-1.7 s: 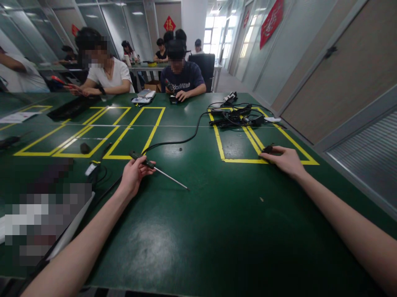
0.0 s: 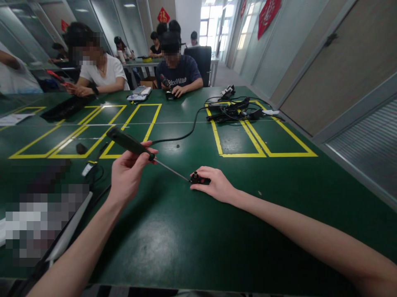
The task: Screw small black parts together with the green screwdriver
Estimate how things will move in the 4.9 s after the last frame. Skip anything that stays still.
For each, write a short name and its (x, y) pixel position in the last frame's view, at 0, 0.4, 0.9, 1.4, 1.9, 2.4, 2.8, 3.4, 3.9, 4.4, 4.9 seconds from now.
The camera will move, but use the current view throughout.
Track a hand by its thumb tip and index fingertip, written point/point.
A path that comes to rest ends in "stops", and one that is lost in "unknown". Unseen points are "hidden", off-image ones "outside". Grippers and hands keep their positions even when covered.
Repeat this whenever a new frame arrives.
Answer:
green-handled screwdriver: (141, 151) (146, 143) (145, 143) (147, 144) (146, 144) (146, 144) (146, 144) (146, 144) (147, 145) (148, 144) (153, 142)
left hand: (150, 151)/(151, 145) (153, 142)/(154, 138) (154, 143)/(155, 137) (155, 143)/(156, 138) (155, 143)/(156, 138) (155, 144)/(155, 138) (155, 144)/(154, 139) (156, 146)/(156, 139) (157, 147)/(157, 139) (158, 146)/(157, 139) (163, 145)/(162, 137)
right hand: (188, 189)/(191, 185) (187, 187)/(194, 182) (188, 186)/(194, 181) (187, 186)/(194, 180) (190, 181)/(191, 181) stops

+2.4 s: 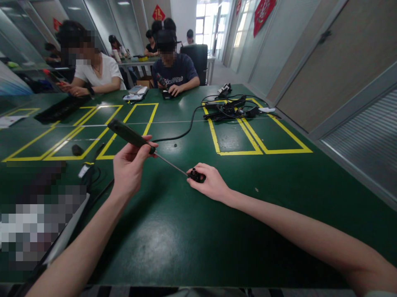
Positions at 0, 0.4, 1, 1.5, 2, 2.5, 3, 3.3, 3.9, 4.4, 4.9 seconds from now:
green-handled screwdriver: (142, 144) (142, 144) (143, 144) (143, 145) (144, 144) (149, 142) (165, 130) (162, 133) (162, 135) (167, 132) (169, 134)
left hand: (151, 144)/(151, 138) (151, 144)/(151, 139) (152, 145)/(152, 139) (154, 146)/(153, 139) (154, 146)/(153, 138) (159, 145)/(159, 136) (179, 139)/(173, 125) (176, 143)/(175, 127) (182, 143)/(165, 137) (183, 143)/(174, 136) (190, 141)/(168, 141)

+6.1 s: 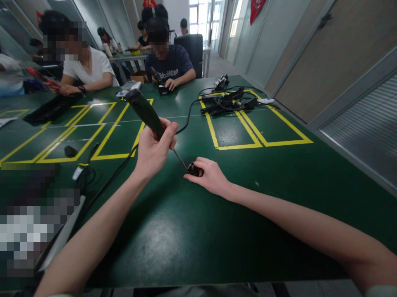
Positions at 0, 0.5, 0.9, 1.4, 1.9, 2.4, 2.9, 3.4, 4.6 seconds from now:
green-handled screwdriver: (158, 128) (170, 122) (155, 131) (161, 128) (157, 126) (164, 125) (160, 125) (159, 127) (167, 121)
left hand: (183, 122)/(171, 133) (183, 132)/(178, 131) (182, 133)/(165, 126) (169, 119)/(169, 131) (181, 130)/(167, 129) (178, 129)/(175, 127) (182, 132)/(164, 127) (178, 128)/(172, 134) (183, 130)/(160, 77)

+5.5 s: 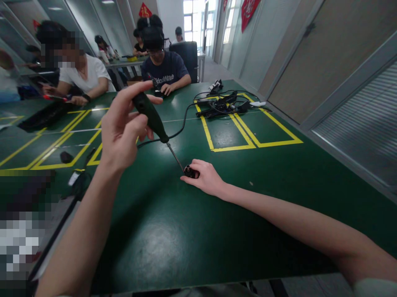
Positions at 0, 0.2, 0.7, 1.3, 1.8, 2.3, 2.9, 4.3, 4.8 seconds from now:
green-handled screwdriver: (159, 130) (160, 129) (161, 130) (160, 130) (162, 131) (159, 130) (159, 130) (134, 121) (133, 123)
left hand: (157, 114)/(154, 84) (162, 119)/(150, 82) (168, 117)/(147, 93) (158, 117)/(154, 82) (162, 125)/(154, 81) (164, 126)/(151, 84) (160, 124)/(149, 77) (129, 114)/(104, 68) (130, 115)/(108, 73)
right hand: (180, 179)/(190, 179) (180, 179)/(189, 178) (181, 179)/(190, 179) (181, 178)/(190, 179) (183, 178)/(189, 178) (182, 178)/(189, 178) (181, 177)/(190, 178) (184, 177)/(185, 175) (187, 178)/(190, 169)

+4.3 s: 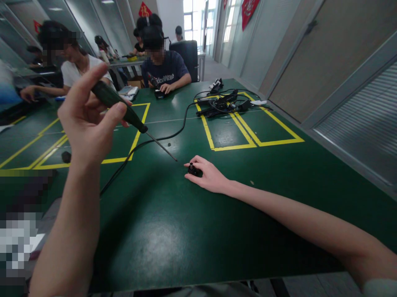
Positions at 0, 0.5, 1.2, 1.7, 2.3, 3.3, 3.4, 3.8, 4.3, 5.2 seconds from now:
green-handled screwdriver: (134, 120) (133, 122) (130, 120) (132, 122) (150, 128) (157, 131) (158, 131) (159, 131) (175, 146) (156, 130)
left hand: (129, 113)/(104, 67) (131, 114)/(108, 72) (125, 111)/(104, 72) (130, 112)/(109, 75) (150, 118)/(135, 83) (158, 123)/(145, 88) (161, 126)/(147, 88) (161, 124)/(147, 89) (179, 131)/(172, 111) (156, 113)/(142, 92)
right hand: (184, 176)/(186, 175) (187, 178)/(191, 168) (195, 178)/(187, 174) (192, 183)/(189, 172) (188, 174)/(190, 170) stops

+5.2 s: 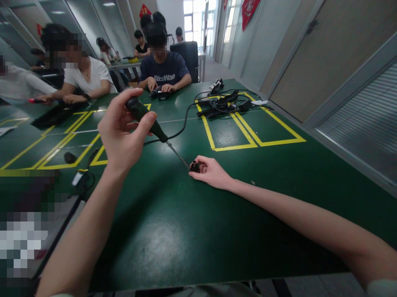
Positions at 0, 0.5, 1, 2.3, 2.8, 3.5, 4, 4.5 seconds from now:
green-handled screwdriver: (157, 130) (159, 131) (165, 130) (168, 127) stops
left hand: (157, 114)/(143, 93) (158, 115)/(146, 94) (162, 116)/(155, 90) (161, 116)/(157, 87) (158, 116)/(154, 91) (168, 124)/(157, 89) (170, 122)/(157, 93) (173, 124)/(154, 93)
right hand: (188, 175)/(193, 171) (188, 175)/(193, 171) (188, 175)/(194, 171) (188, 175)/(194, 171) (188, 175)/(194, 170) (190, 178)/(190, 168) (193, 181)/(187, 163) (191, 179)/(192, 170)

